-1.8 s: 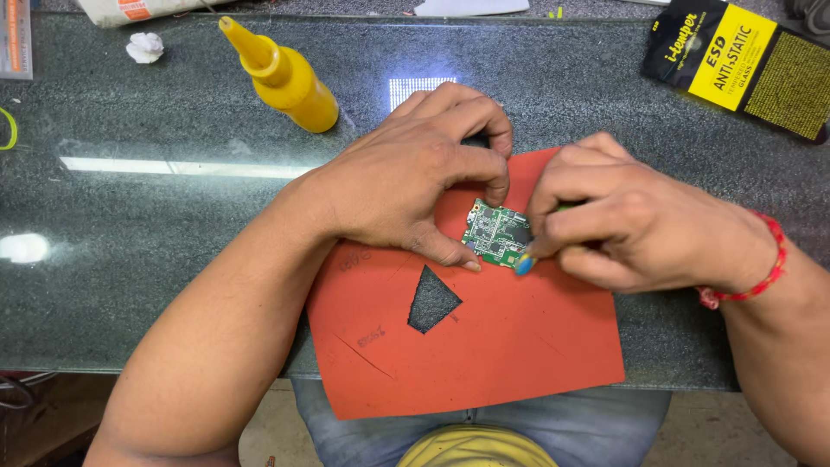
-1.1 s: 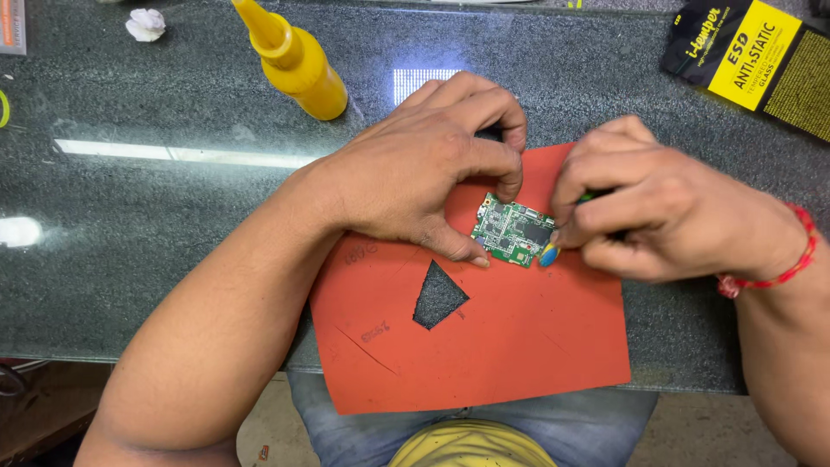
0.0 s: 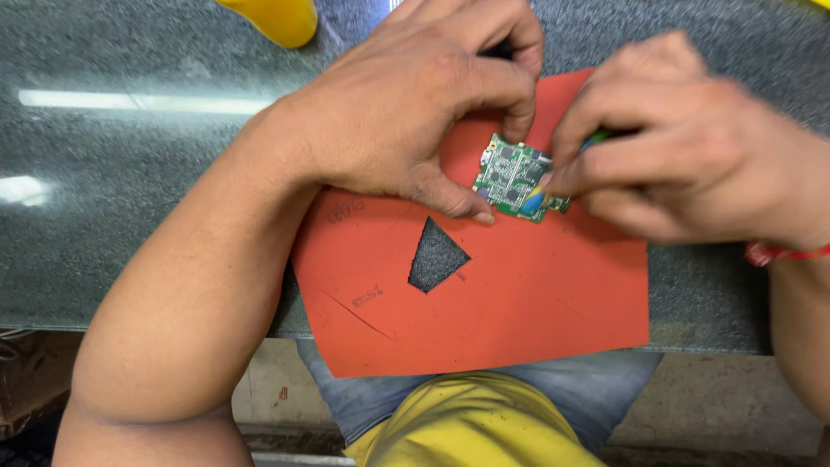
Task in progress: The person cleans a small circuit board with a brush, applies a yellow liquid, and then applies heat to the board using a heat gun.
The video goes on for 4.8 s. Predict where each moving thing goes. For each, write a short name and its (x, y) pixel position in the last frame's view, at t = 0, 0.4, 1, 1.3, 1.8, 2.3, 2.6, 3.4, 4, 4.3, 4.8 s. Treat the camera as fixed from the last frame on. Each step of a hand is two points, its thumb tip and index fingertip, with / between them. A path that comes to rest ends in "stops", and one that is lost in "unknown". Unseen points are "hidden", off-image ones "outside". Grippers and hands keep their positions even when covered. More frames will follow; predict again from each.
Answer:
small green circuit board: (521, 179) (521, 179) (521, 179) (521, 193) (528, 253) (505, 224) stops
blue and green toothbrush: (565, 169) (557, 168) (574, 117) (597, 72) (644, 250) (557, 259) (556, 263) (579, 239) (541, 252) (554, 238) (575, 233)
left hand: (472, 220)/(495, 131) (468, 221)/(492, 127) (461, 222)/(484, 135) (475, 230)/(477, 166) (501, 315)/(490, 263) (476, 299)/(469, 274) (479, 302)/(470, 277) (482, 305)/(462, 284) (486, 305)/(469, 277) (483, 302)/(468, 272) (482, 303)/(468, 280)
right hand: (598, 192)/(578, 199) (599, 168)/(570, 173) (602, 134)/(580, 135) (606, 80)/(602, 58) (635, 269)/(637, 218) (589, 282)/(559, 264) (594, 280)/(563, 268) (592, 240)/(585, 246) (560, 255)/(555, 251) (569, 239)/(566, 240) (572, 248)/(563, 246)

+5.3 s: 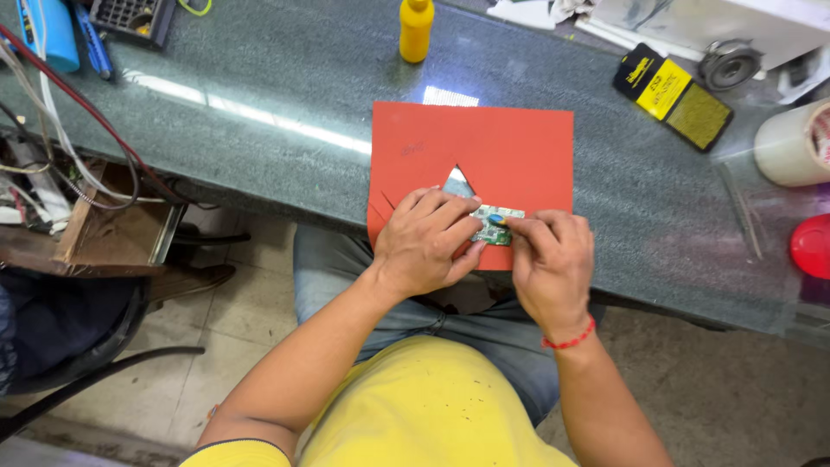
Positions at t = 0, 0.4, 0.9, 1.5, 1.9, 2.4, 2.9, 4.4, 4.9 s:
blue and green toothbrush: (510, 224) (531, 224) (528, 217) (518, 235) (526, 250) (528, 210) (521, 209) (519, 226) (507, 218)
left hand: (481, 243)/(477, 223) (483, 240)/(480, 218) (483, 230)/(479, 209) (485, 232)/(481, 211) (486, 224)/(481, 203) (485, 221)/(480, 203) (482, 227)/(478, 208) (449, 240)/(474, 213) (474, 256)/(473, 205)
right hand: (524, 234)/(522, 228) (534, 232)/(529, 225) (531, 221)/(524, 213) (515, 256)/(512, 235) (518, 243)/(517, 223) (524, 236)/(525, 216) (526, 230)/(519, 211) (537, 231)/(521, 226) (531, 227)/(512, 218)

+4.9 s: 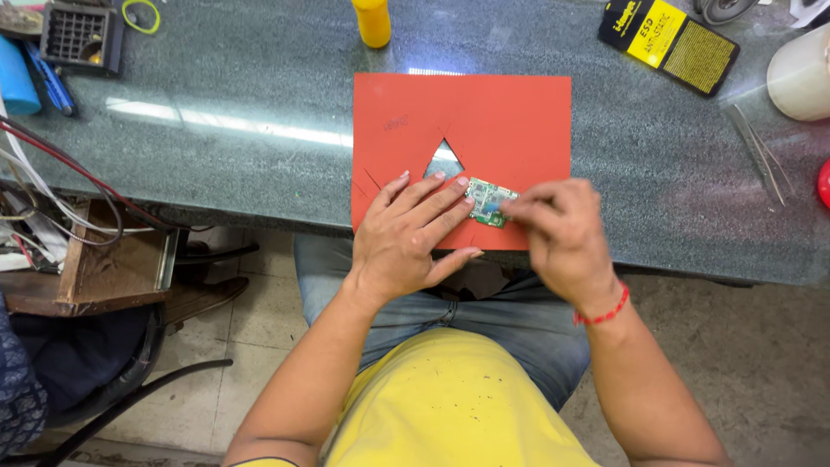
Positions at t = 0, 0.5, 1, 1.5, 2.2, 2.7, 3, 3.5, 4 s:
blue and green toothbrush: (506, 208) (514, 196) (526, 204) (497, 187) (492, 207) (507, 212) (531, 194) (542, 204) (550, 190)
yellow squeeze bottle: (372, 21) (372, 21) (372, 21) (372, 21) (372, 21) (372, 21) (372, 21) (372, 21) (406, 20)
left hand: (476, 252)/(468, 199) (477, 252)/(471, 200) (477, 248)/(467, 206) (480, 255)/(465, 216) (481, 254)/(461, 215) (480, 250)/(458, 211) (478, 251)/(457, 212) (460, 186)/(436, 144) (407, 39)/outside
right hand: (532, 213)/(511, 207) (537, 206)/(518, 197) (541, 210)/(520, 199) (515, 201)/(494, 199) (514, 208)/(497, 206) (532, 211)/(515, 212) (547, 210)/(526, 211) (528, 222)/(528, 187) (532, 202)/(535, 169)

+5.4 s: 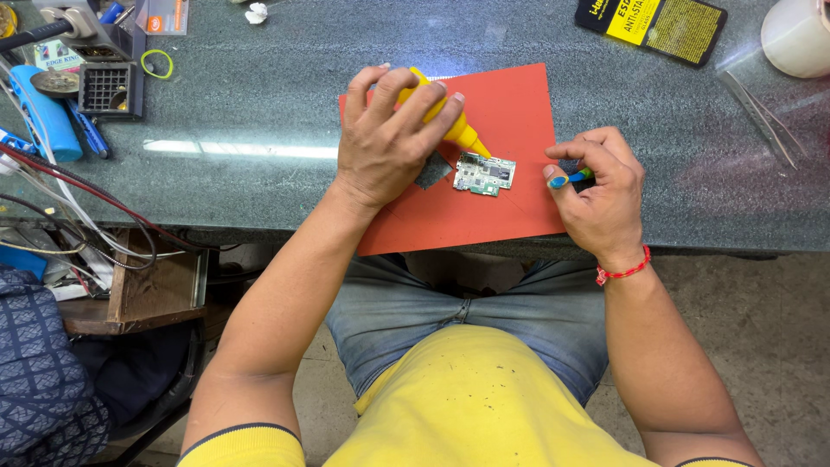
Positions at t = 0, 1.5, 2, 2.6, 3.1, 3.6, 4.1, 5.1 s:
blue and green toothbrush: (572, 178) (579, 171) (582, 149) (603, 150) (682, 253) (547, 272) (590, 209) (571, 65)
yellow squeeze bottle: (441, 114) outside stops
black heat gun with hose: hidden hidden hidden hidden outside (479, 224) (416, 132) (440, 70)
left hand: (439, 119)/(453, 97) outside outside outside (259, 105)/(241, 63) (435, 290)/(404, 226) (439, 115)/(435, 125) (465, 54)/(456, 70)
right hand: (548, 170)/(552, 153) (543, 147)/(560, 126) (540, 130)/(555, 112) (550, 131)/(564, 114) (582, 164)/(610, 153) (498, 220)/(523, 155) (528, 212)/(566, 153) (547, 76)/(542, 66)

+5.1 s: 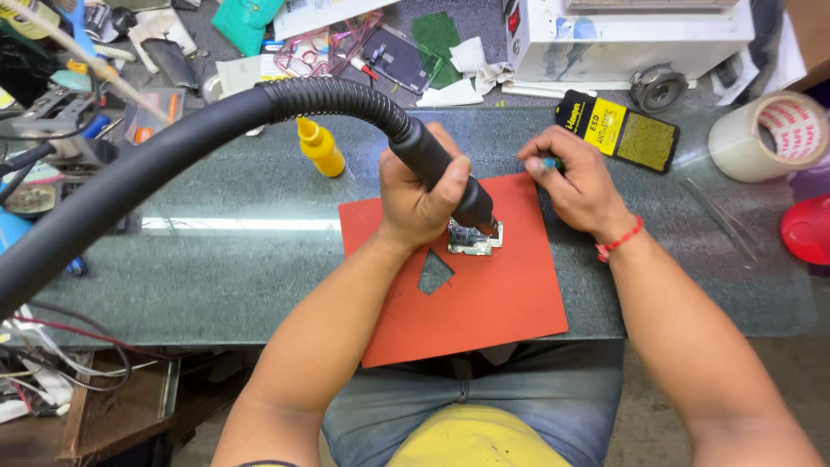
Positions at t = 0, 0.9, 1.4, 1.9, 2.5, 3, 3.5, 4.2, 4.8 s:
blue and green toothbrush: (551, 163) (594, 165) (577, 159) stops
black heat gun with hose: (444, 175) (434, 186) (443, 191) (435, 187) (446, 195) (448, 191) (447, 193) (445, 183) (438, 172)
left hand: (465, 163)/(456, 173) (452, 182)/(450, 179) (471, 194)/(465, 189) (462, 186)/(455, 185) (476, 199)/(468, 192) (473, 195)/(465, 188) (471, 194)/(463, 187) (469, 182)/(463, 182) (465, 168)/(462, 173)
right hand: (526, 166)/(521, 157) (538, 210)/(520, 174) (509, 256)/(499, 221) (517, 243)/(512, 231) (509, 254)/(504, 223) (503, 258)/(502, 219) (505, 255)/(503, 221) stops

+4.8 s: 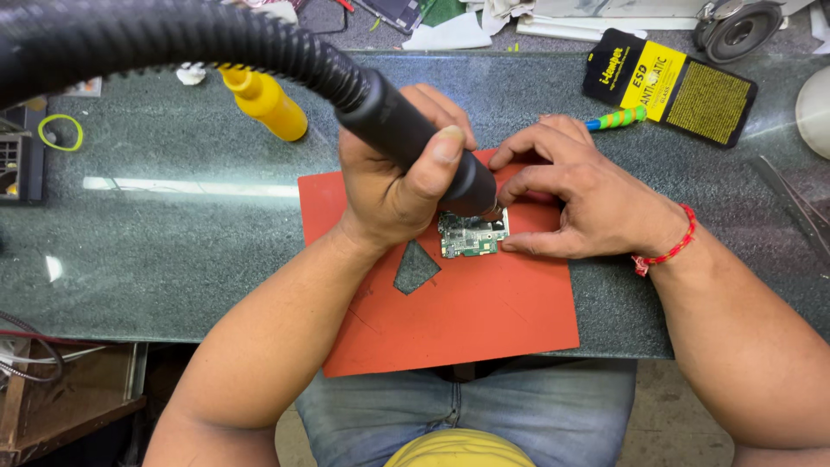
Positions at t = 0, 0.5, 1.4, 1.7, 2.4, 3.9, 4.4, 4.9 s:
black heat gun with hose: (420, 145) (424, 157) (412, 152) (411, 155) (409, 157) (408, 158) (407, 164) (408, 165)
left hand: (457, 142)/(453, 145) (462, 155)/(451, 157) (462, 159)/(449, 163) (460, 158)/(447, 163) (465, 164)/(454, 164) (462, 161)/(454, 169) (469, 167)/(452, 171) (470, 168)/(456, 175)

